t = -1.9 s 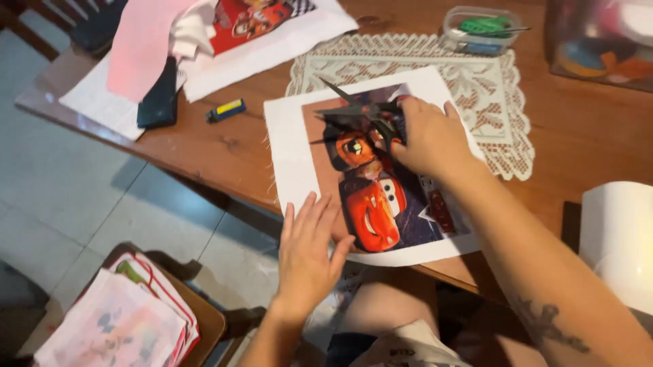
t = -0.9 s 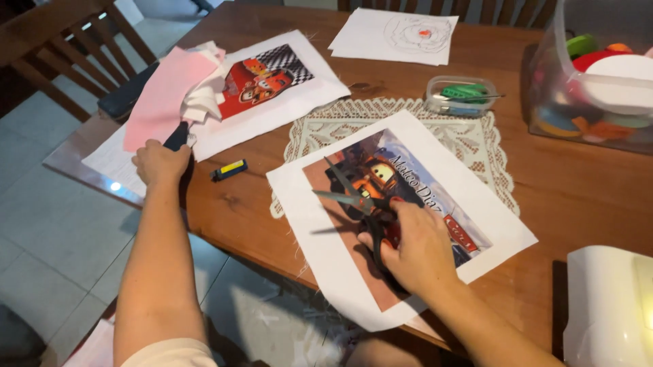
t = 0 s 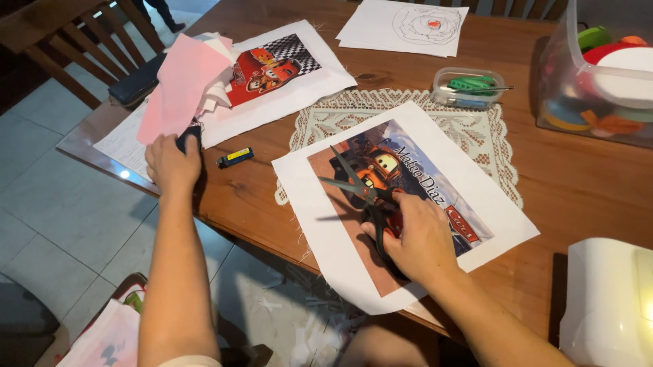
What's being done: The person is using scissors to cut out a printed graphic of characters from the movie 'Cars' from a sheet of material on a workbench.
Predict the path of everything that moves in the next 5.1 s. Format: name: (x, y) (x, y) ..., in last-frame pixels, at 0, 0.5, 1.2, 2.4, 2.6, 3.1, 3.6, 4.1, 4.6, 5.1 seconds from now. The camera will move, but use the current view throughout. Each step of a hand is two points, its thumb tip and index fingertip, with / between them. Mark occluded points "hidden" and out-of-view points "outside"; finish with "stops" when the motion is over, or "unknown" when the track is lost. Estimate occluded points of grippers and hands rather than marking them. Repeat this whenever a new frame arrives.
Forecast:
black-handled scissors: (372, 199) (368, 200) (441, 273) outside outside outside outside outside stops
Cars fabric print with "Mateo Diaz" text: (400, 202) (400, 202) (400, 202) (395, 218) (394, 218) (395, 221) (394, 220) (394, 220) (397, 229) (399, 233)
black smartphone: (190, 148) (181, 159) (186, 168) stops
left hand: (192, 136)/(175, 136) (148, 121)/(150, 133) (330, 283)/(331, 302) (385, 337)/(386, 344) (385, 337)/(387, 344) (387, 339)/(383, 352) (389, 340)/(383, 353) (389, 343)/(372, 357) (397, 354)/outside (404, 366)/outside
right hand: (386, 232)/(394, 195) (381, 237)/(392, 197) (424, 314)/(422, 300) outside outside outside outside outside outside outside

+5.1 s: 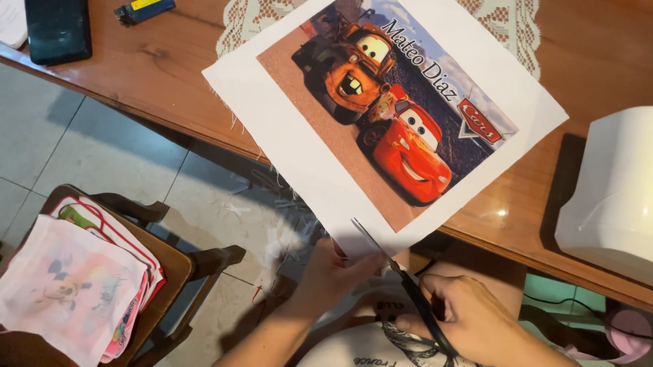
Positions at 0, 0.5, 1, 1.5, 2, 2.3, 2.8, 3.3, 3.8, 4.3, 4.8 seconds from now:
black-handled scissors: (403, 276) (401, 275) (399, 274) (396, 272) (394, 269) (387, 262) (380, 255) (370, 249) (367, 243) (365, 241) (359, 238)
Cars fabric print with "Mateo Diaz" text: (386, 110) (389, 112) (387, 111) (387, 114) (385, 117) (388, 119) (389, 123) (387, 125) (388, 127) (391, 132) (392, 133)
left hand: (382, 257)/(373, 267) (385, 265)/(377, 272) (384, 272)/(389, 266) (389, 274)/(372, 281) (389, 276)/(391, 270) (395, 277)/(394, 274) (400, 281)/(403, 266) (399, 282)/(402, 264) (399, 283)/(403, 265) stops
right hand: (397, 322)/(438, 317) (398, 322)/(439, 315) (399, 323)/(438, 318) (398, 319)/(438, 318) (392, 313)/(439, 307) (387, 314)/(418, 304) (380, 306)/(366, 249) (370, 298)/(389, 282) (366, 292)/(412, 282) (363, 286)/(415, 278) (358, 280)/(411, 279)

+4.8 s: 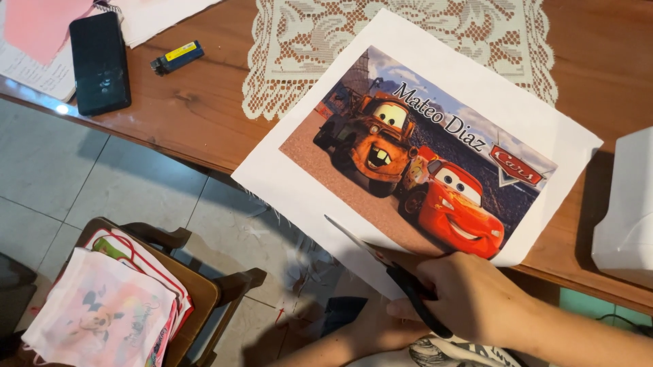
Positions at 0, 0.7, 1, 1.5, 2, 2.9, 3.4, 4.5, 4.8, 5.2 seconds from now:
black-handled scissors: (389, 266) (374, 259) (372, 256) (363, 253) (351, 251) (337, 247) (332, 246) (314, 239) (306, 235) (301, 234)
Cars fabric print with "Mateo Diaz" text: (414, 160) (415, 163) (414, 164) (414, 164) (414, 167) (414, 173) (413, 174) (411, 178) stops
left hand: (433, 313)/(438, 292) (434, 314)/(440, 291) (441, 323)/(442, 301) (441, 324)/(443, 294) (448, 322)/(450, 300) (451, 323)/(462, 283) (455, 321)/(462, 290) (456, 322)/(450, 284) (455, 322)/(450, 280) (455, 324)/(453, 297)
right hand: (391, 310)/(446, 307) (376, 306)/(426, 300) (373, 301)/(423, 297) (362, 295)/(405, 290) (350, 295)/(402, 289) (336, 292)/(387, 280) (333, 290)/(382, 284) (310, 281)/(374, 271) (299, 280)/(362, 266) (295, 276)/(354, 261)

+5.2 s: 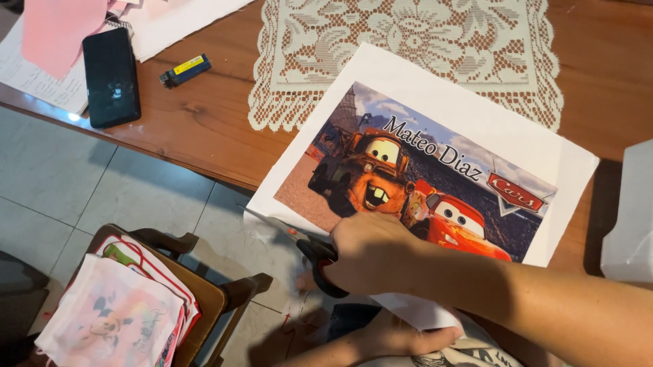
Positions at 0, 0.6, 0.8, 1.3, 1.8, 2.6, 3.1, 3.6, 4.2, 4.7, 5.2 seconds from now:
black-handled scissors: (304, 242) (292, 233) (292, 232) (285, 224) (278, 228) (403, 83) (415, 87) (454, 105) (557, 287) (476, 341) (475, 335)
Cars fabric print with "Mateo Diaz" text: (413, 190) (412, 190) (412, 191) (408, 191) (406, 189) (372, 140) (387, 121) (412, 129) (411, 142) (443, 157) (420, 136)
left hand: (459, 332)/(458, 304) (454, 330)/(447, 333) (454, 330)/(452, 331) (451, 334)/(450, 330) (429, 317)/(400, 321) (247, 218)/(232, 186) (277, 218)/(252, 177) (331, 262)/(339, 201) (432, 269)/(438, 204) (468, 208)/(444, 148) (494, 198)/(467, 145)
right hand: (298, 284)/(357, 269) (285, 275)/(352, 262) (292, 271)/(350, 259) (283, 263)/(340, 253) (286, 270)/(334, 246) (394, 130)/(439, 111) (419, 136)/(455, 108) (433, 150)/(479, 129) (509, 303)/(523, 278) (507, 366)/(494, 325) (563, 362)/(536, 330)

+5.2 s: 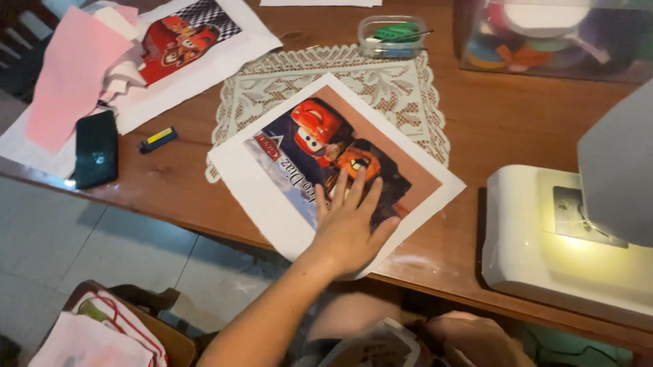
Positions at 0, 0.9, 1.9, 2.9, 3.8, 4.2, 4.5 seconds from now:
black-handled scissors: (402, 343) (402, 335) (390, 331) (394, 333) (396, 335) stops
Cars fabric print with "Mateo Diaz" text: (335, 173) (331, 173) (328, 177) (334, 184) (339, 189) (342, 192) (344, 190)
left hand: (395, 217)/(378, 179) (336, 281)/(343, 271) (349, 294)/(331, 310) (358, 304)/(340, 326) (362, 313)/(360, 313) (367, 321)/(366, 324) (362, 318)/(343, 336)
right hand: (449, 347)/(432, 324) outside/(418, 365) outside/(418, 366) outside outside outside outside

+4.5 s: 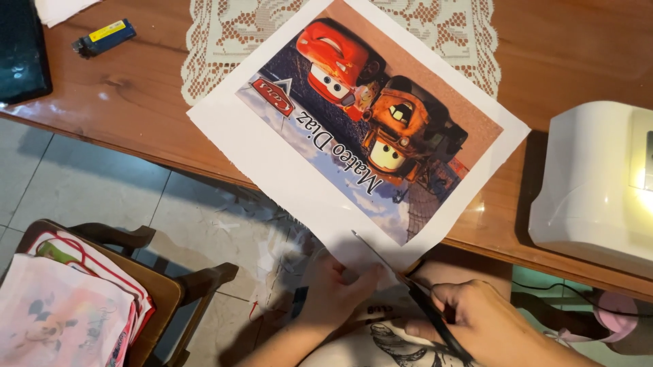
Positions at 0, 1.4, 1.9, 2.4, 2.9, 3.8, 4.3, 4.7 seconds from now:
black-handled scissors: (410, 284) (397, 276) (391, 273) (385, 273) (382, 268) (363, 257) (346, 254) (341, 252)
Cars fabric print with "Mateo Diaz" text: (367, 120) (371, 136) (373, 139) (374, 145) (375, 144) (382, 151) (381, 154) (384, 156)
left hand: (378, 268)/(357, 287) (386, 286)/(385, 292) (391, 289)/(395, 284) (393, 293)/(384, 298) (398, 292)/(397, 291) (402, 312)/(407, 293) (391, 311)/(408, 293) (380, 307)/(405, 292)
right hand: (407, 328)/(454, 326) (398, 328)/(419, 310) (394, 325)/(429, 310) (389, 322)/(429, 309) (384, 312)/(428, 309) (365, 304)/(409, 294) (344, 307)/(395, 292) (342, 302)/(394, 289)

